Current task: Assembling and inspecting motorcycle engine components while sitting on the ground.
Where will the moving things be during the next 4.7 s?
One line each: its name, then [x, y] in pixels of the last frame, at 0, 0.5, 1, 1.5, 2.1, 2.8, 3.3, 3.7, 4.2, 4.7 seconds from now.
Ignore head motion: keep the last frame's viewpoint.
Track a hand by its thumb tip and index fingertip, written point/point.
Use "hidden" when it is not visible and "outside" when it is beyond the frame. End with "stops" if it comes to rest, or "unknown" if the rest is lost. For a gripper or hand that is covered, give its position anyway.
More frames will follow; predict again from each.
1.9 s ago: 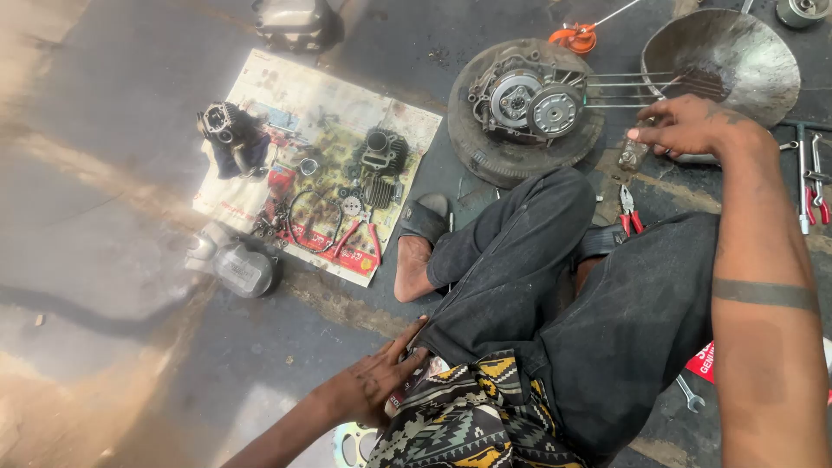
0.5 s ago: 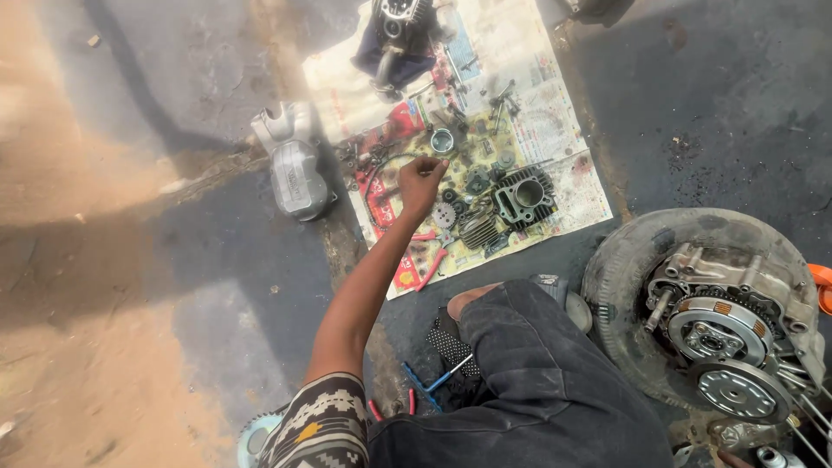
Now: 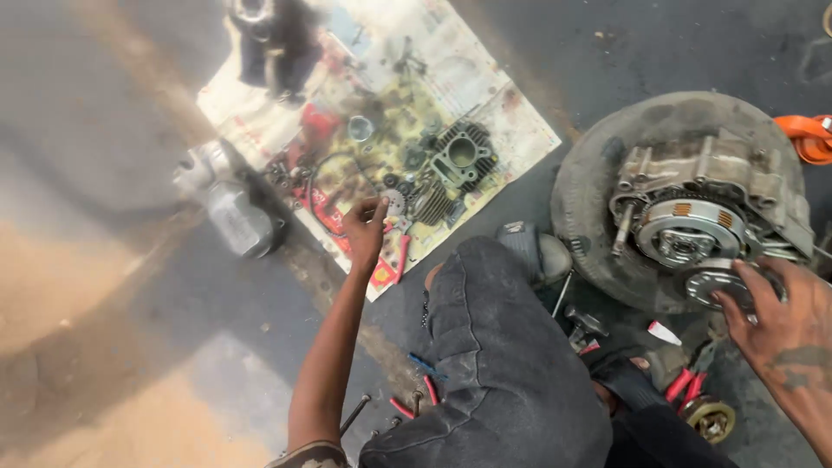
small metal screws: hidden hidden hidden hidden hidden hidden hidden hidden [425, 124] [587, 163]
left hand: [385, 200]/[383, 202] [371, 110]/[366, 106] [391, 79]/[384, 73] [357, 55]/[358, 52] [341, 54]/[343, 52] [347, 88]/[345, 90] [356, 66]/[347, 70] [356, 71]/[350, 75] [426, 122]/[430, 121] [568, 140]/[597, 166]
right hand: [720, 294]/[740, 266] [529, 192]/[532, 178] [493, 133]/[491, 121] [495, 139]/[494, 128] [490, 135]/[494, 125] [491, 141]/[496, 131] [496, 141]/[502, 129] [493, 140]/[502, 126] [494, 143]/[494, 122] [597, 170]/[609, 150]

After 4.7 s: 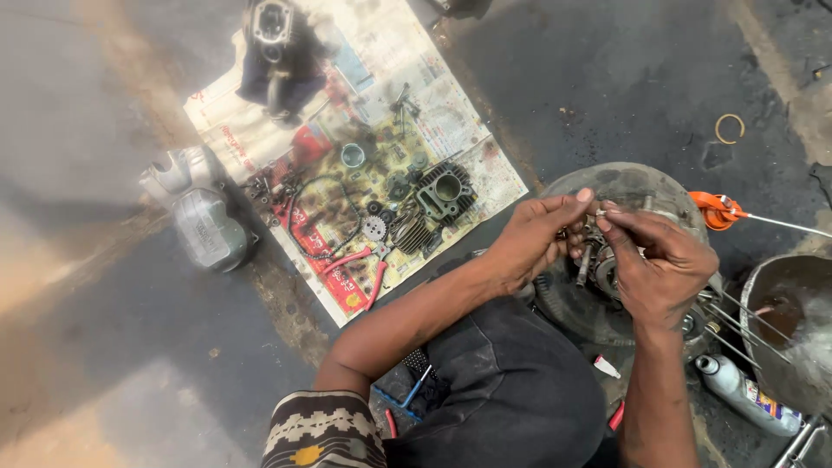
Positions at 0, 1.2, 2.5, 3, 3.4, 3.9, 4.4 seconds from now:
left hand: [581, 194]/[598, 219] [666, 258]/[663, 277] [658, 268]/[646, 284] [661, 271]/[650, 288] [658, 268]/[645, 286] [653, 268]/[642, 286] [637, 264]/[633, 288]
right hand: [604, 221]/[616, 206] [683, 330]/[686, 325] [677, 290]/[683, 286] [679, 288]/[686, 287] [674, 285]/[671, 286] [675, 278]/[666, 285] [677, 295]/[664, 296]

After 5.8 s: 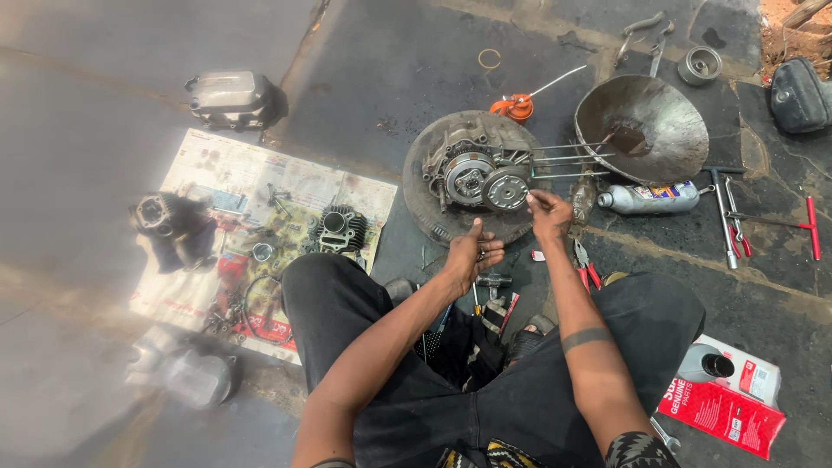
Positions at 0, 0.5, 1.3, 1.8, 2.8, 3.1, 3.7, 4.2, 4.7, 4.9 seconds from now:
left hand: [476, 220]/[492, 237] [486, 216]/[501, 235] [491, 214]/[507, 232] [492, 216]/[508, 233] [490, 217]/[504, 236] [486, 215]/[501, 232] [483, 225]/[489, 222] [480, 225]/[483, 216] [472, 217]/[475, 213] [469, 195]/[477, 197]
right hand: [526, 196]/[530, 191] [524, 197]/[528, 193] [524, 204]/[527, 201] [523, 202]/[525, 203] [520, 194]/[514, 207] [524, 188]/[512, 200] [518, 188]/[516, 195] [490, 235]/[486, 223] [500, 222]/[501, 216] [508, 213]/[510, 210]

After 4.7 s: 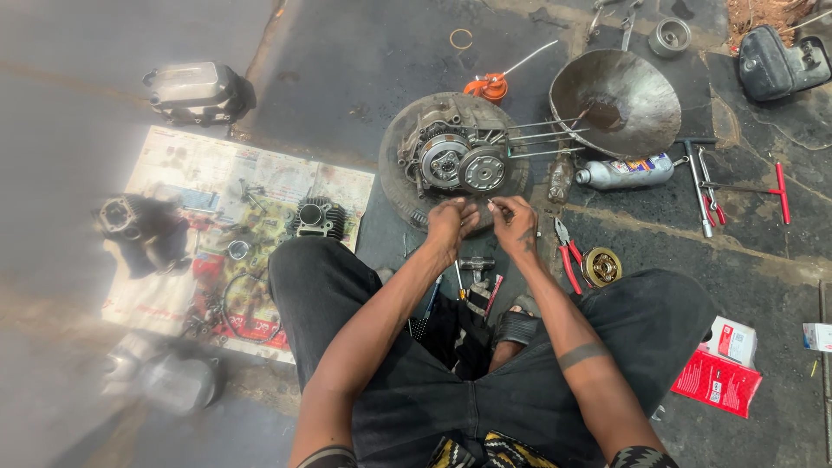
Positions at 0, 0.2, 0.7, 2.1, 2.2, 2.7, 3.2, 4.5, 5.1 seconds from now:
left hand: [460, 204]/[464, 199] [454, 182]/[463, 183] [452, 178]/[458, 183] [460, 179]/[467, 184] [459, 179]/[467, 184] [460, 182]/[467, 187] [462, 183]/[468, 188] [462, 182]/[468, 189] [461, 191]/[467, 189]
right hand: [489, 207]/[490, 201] [497, 197]/[499, 193] [501, 195]/[504, 189] [503, 186]/[498, 200] [506, 184]/[497, 194] [504, 186]/[495, 192] [502, 184]/[501, 195] [501, 185]/[502, 192] [500, 186]/[495, 197]

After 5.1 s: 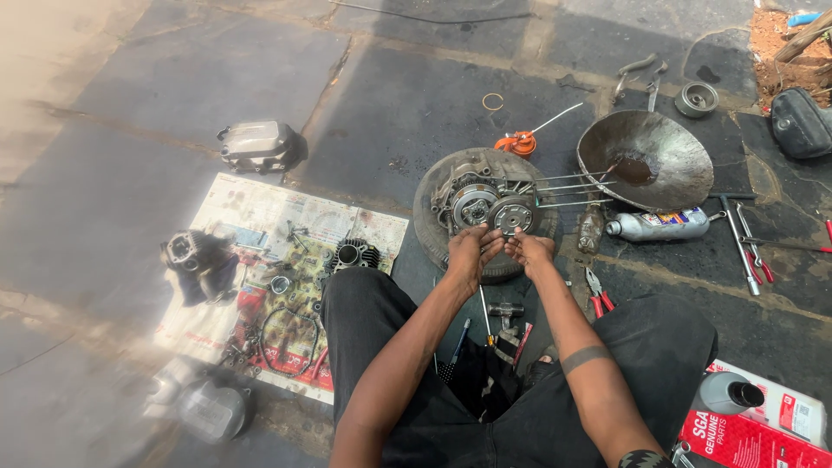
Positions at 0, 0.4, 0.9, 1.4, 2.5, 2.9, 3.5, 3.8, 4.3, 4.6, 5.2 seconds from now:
left hand: [481, 226]/[486, 226] [483, 224]/[488, 229] [471, 236]/[467, 225] [468, 233]/[465, 221] [470, 215]/[471, 215] stops
right hand: [519, 228]/[514, 237] [517, 228]/[511, 236] [481, 237]/[481, 229] [479, 249]/[474, 231] [494, 234]/[496, 228] [496, 234]/[500, 230] [498, 235]/[504, 232] [497, 233]/[500, 237] [492, 229]/[494, 236] [495, 231]/[502, 234] [497, 228]/[496, 238]

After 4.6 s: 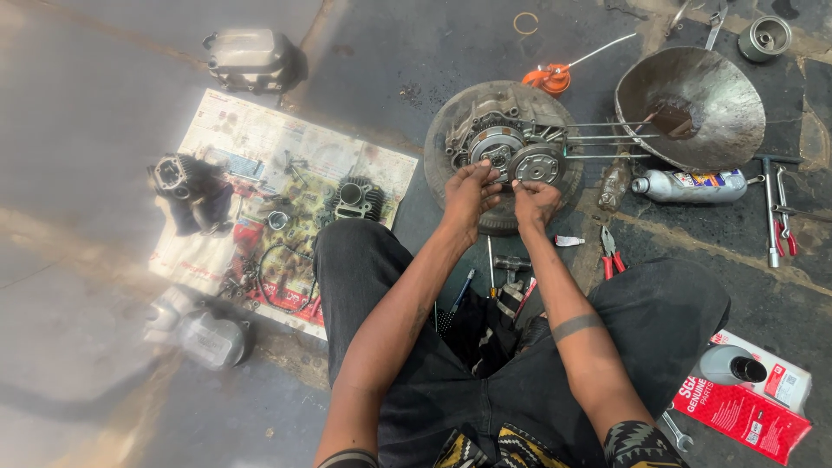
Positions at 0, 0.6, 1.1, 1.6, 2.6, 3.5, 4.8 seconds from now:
yellow-handled screwdriver: [491, 268] [491, 268] [491, 268] [491, 268] [485, 272] [493, 231] [498, 217]
left hand: [487, 163]/[488, 165] [488, 164]/[489, 166] [487, 166]/[488, 168] [486, 165]/[489, 167] [501, 160]/[503, 164] [485, 167]/[494, 158] [538, 232]/[541, 213]
right hand: [514, 182]/[522, 185] [517, 179]/[514, 189] [519, 180]/[507, 188] [518, 181]/[505, 188] [481, 293]/[495, 282] [500, 230]/[493, 229] [558, 238]/[553, 215]

